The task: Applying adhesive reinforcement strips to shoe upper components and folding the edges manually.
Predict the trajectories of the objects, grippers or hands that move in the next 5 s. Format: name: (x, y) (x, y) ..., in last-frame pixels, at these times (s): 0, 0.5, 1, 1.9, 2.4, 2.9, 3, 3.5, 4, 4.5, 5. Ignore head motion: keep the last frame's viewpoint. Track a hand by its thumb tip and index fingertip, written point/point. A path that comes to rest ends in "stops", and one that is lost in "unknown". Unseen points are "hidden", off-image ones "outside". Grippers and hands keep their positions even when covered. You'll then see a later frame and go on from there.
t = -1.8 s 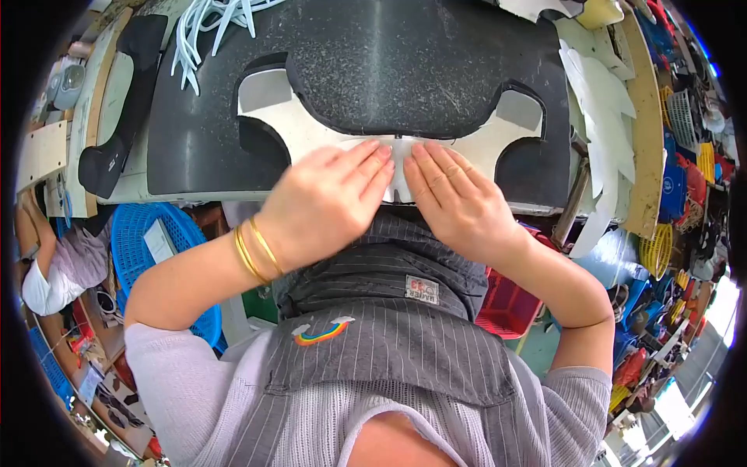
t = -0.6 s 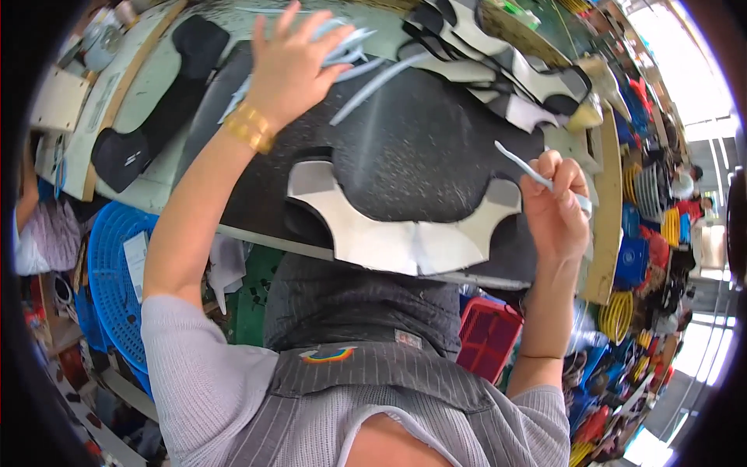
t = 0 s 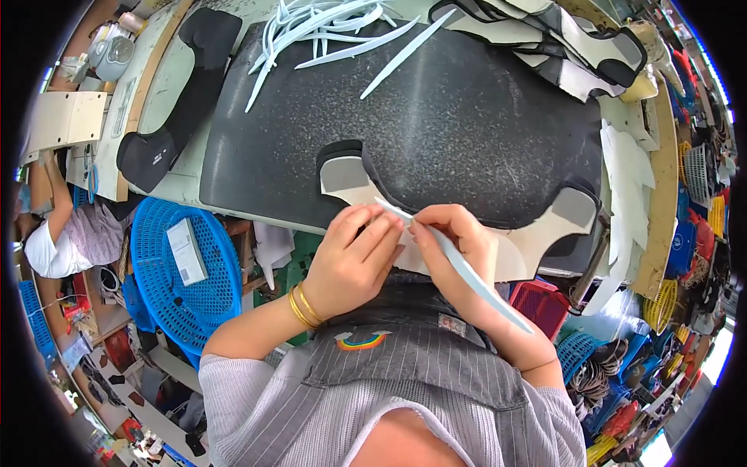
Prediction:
black and cream shoe upper: (430, 245) (436, 235) (442, 245) (477, 247) (466, 243) (459, 247) (459, 247) (501, 217) (460, 246) (445, 235) (439, 229)
light blue foam strip: (458, 259) (438, 275) (455, 235) (450, 221) (451, 224) (449, 227) (449, 227) (487, 199) (399, 194) hidden hidden
left hand: (391, 254)/(398, 222) (393, 252)/(387, 213) (400, 282)/(399, 216) (480, 311)/(467, 232) (499, 315)/(489, 237) (513, 319)/(509, 243) (512, 314)/(513, 240) (455, 230)/(485, 211) (420, 266)/(446, 245) (403, 222)/(415, 202) (405, 233)/(412, 211)
right hand: (414, 229)/(419, 220) (409, 228)/(416, 220) (456, 248)/(462, 235) (496, 237)/(503, 228) (517, 237)/(525, 229) (530, 225)/(534, 217) (532, 220)/(541, 215) (477, 318)/(464, 322) (456, 206)/(452, 193) (473, 250)/(466, 206) (469, 256)/(456, 225)

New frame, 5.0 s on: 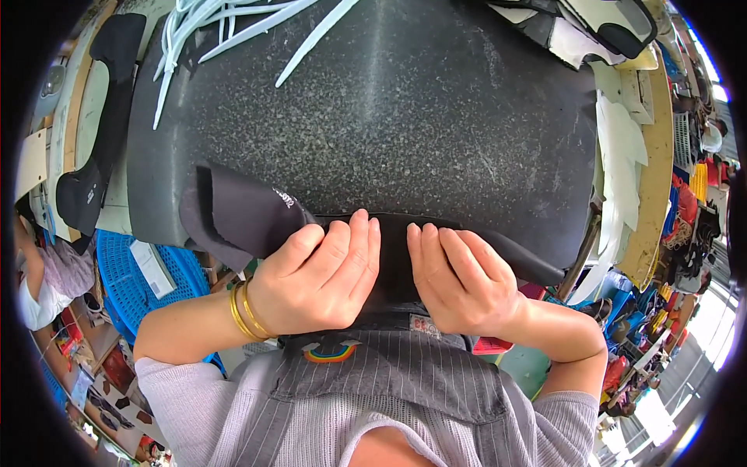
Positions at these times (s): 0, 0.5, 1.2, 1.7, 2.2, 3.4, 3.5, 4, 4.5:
black and cream shoe upper: (394, 255) (393, 257) (433, 250) (384, 234) (391, 238) (393, 246) (393, 245) (396, 247) (418, 234)
left hand: (355, 253)/(361, 225) (362, 282)/(357, 236) (402, 261)/(440, 233) (456, 272)/(458, 250) (454, 266)/(477, 236) (454, 272)/(486, 238) (453, 267)/(487, 232) (451, 268)/(510, 219) (411, 281)/(443, 261)
right hand: (437, 267)/(419, 235) (446, 268)/(425, 233) (440, 289)/(454, 258) (452, 275)/(468, 234) (452, 276)/(476, 235) (493, 207)/(505, 201) (498, 208)/(511, 202) (510, 180)/(534, 183) (484, 276)/(467, 257)

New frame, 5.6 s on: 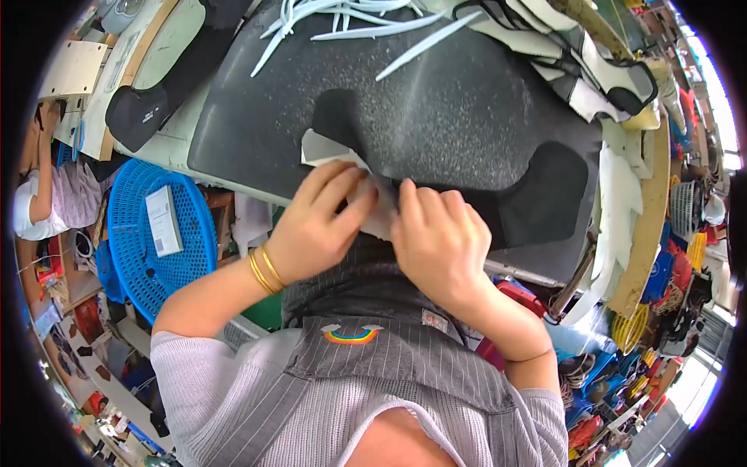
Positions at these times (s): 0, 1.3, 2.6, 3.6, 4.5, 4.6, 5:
black and cream shoe upper: (449, 201) (444, 212) (445, 216) (440, 214) (447, 219) (443, 218) (416, 208)
left hand: (351, 216)/(368, 193) (351, 226)/(357, 197) (360, 136)/(346, 134) (350, 160)/(349, 144) (340, 131)/(337, 96) (341, 122)/(348, 97) (374, 252)/(384, 207)
right hand: (394, 211)/(410, 182) (388, 226)/(389, 182) (366, 218)/(361, 169) (359, 207)/(359, 167) (360, 239)/(349, 155) (355, 225)/(337, 176) (431, 243)/(429, 217)

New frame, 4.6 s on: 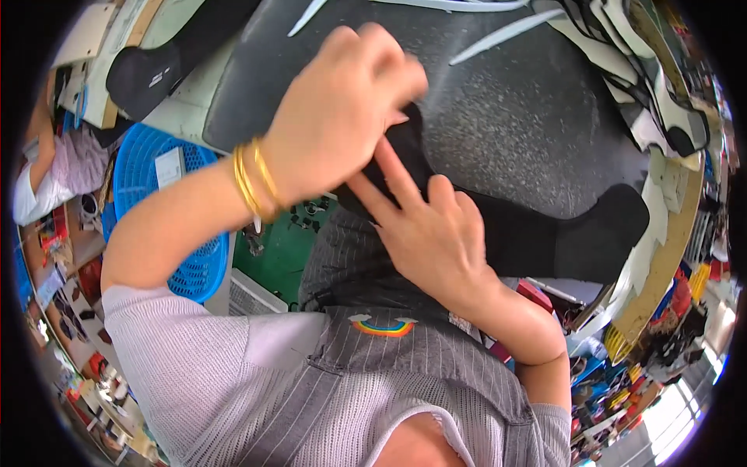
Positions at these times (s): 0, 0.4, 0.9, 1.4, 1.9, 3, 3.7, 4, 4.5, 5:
black and cream shoe upper: (496, 236) (477, 230) (488, 221) (471, 224) (472, 221) (472, 222) (488, 224) (480, 223) (482, 228) (508, 247)
left hand: (393, 109)/(407, 82) (415, 259)/(436, 216) (402, 212)/(428, 188) (399, 196)/(437, 174) (416, 178)/(432, 165) (430, 181)/(437, 168) (402, 191)/(428, 179) (398, 205)/(420, 185) (388, 223)/(417, 185) (449, 260)/(482, 233)
right hand: (395, 224)/(381, 170) (476, 255)/(480, 230) (452, 241)/(455, 207) (465, 234)/(470, 195) (474, 202)/(477, 192) (474, 187)/(484, 194) (459, 242)/(464, 200) (455, 246)/(451, 199) (476, 256)/(469, 224) (507, 270)/(506, 245)

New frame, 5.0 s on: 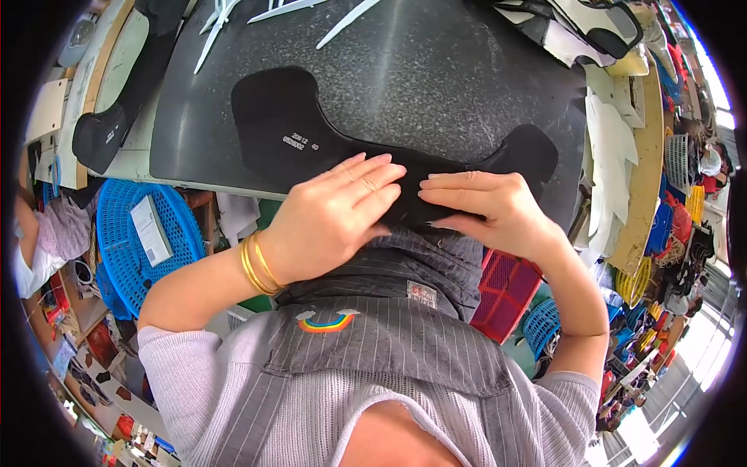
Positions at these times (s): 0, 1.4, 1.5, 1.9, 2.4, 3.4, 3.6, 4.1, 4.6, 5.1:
black and cream shoe upper: (406, 187) (388, 180) (375, 175) (403, 179) (393, 159) (136, 73) stops
black and cream shoe upper: hidden hidden hidden hidden hidden (515, 34) (403, 190) (408, 133) stops
white curved heel reinforcement sheet: hidden hidden hidden hidden hidden hidden hidden (590, 134) (628, 152) (618, 202)
left hand: (373, 224)/(396, 187) (384, 229)/(404, 215) (387, 229)/(405, 215) (339, 214)/(368, 156) (312, 182)/(348, 146) (516, 55)/outside (442, 230)/(446, 149) (549, 127)/(584, 114) (572, 121)/(570, 108) (587, 191)/(587, 180)
right hand: (441, 222)/(428, 194) (443, 232)/(459, 174) (426, 226)/(427, 175) (419, 234)/(395, 197) (481, 179)/(469, 168) (530, 68)/(565, 51) (489, 231)/(526, 191) (571, 126)/(584, 115) (636, 165)/(634, 156) (598, 227)/(615, 217)

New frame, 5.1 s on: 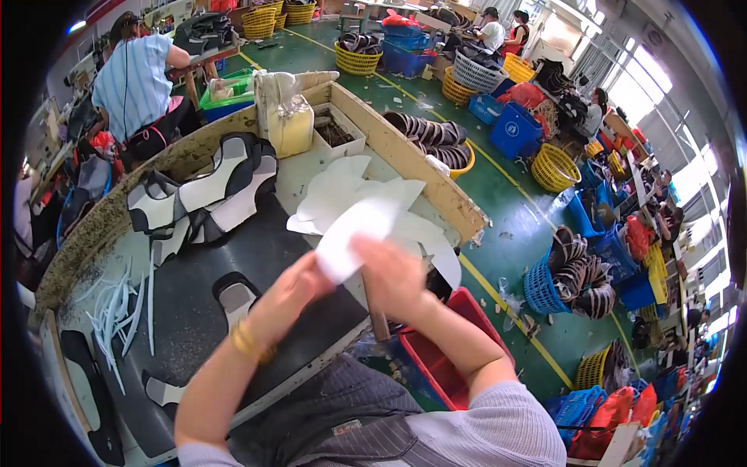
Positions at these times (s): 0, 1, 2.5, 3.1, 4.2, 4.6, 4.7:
black and cream shoe upper: (228, 327) (228, 327) (232, 354) (256, 376) (265, 375) (280, 373) (277, 379)
white curved heel reinforcement sheet: (356, 237) (225, 374) (216, 364) (241, 389) (259, 388) (264, 393) (256, 400)
light blue foam strip: (151, 301) (151, 301) (151, 301) (151, 301) (241, 372) (259, 385) (254, 395)
left hand: (318, 274)/(326, 258) (207, 396)/(194, 384) (212, 385)/(202, 362) (239, 413)/(232, 391) (246, 400)/(240, 385) (274, 421)/(241, 396) (262, 419)/(236, 399)
right hand: (365, 272)/(361, 251) (237, 356)/(222, 337) (243, 358)/(214, 353) (267, 385)/(245, 378) (211, 386)/(200, 379) (247, 392)/(240, 385) (243, 399)/(237, 392)

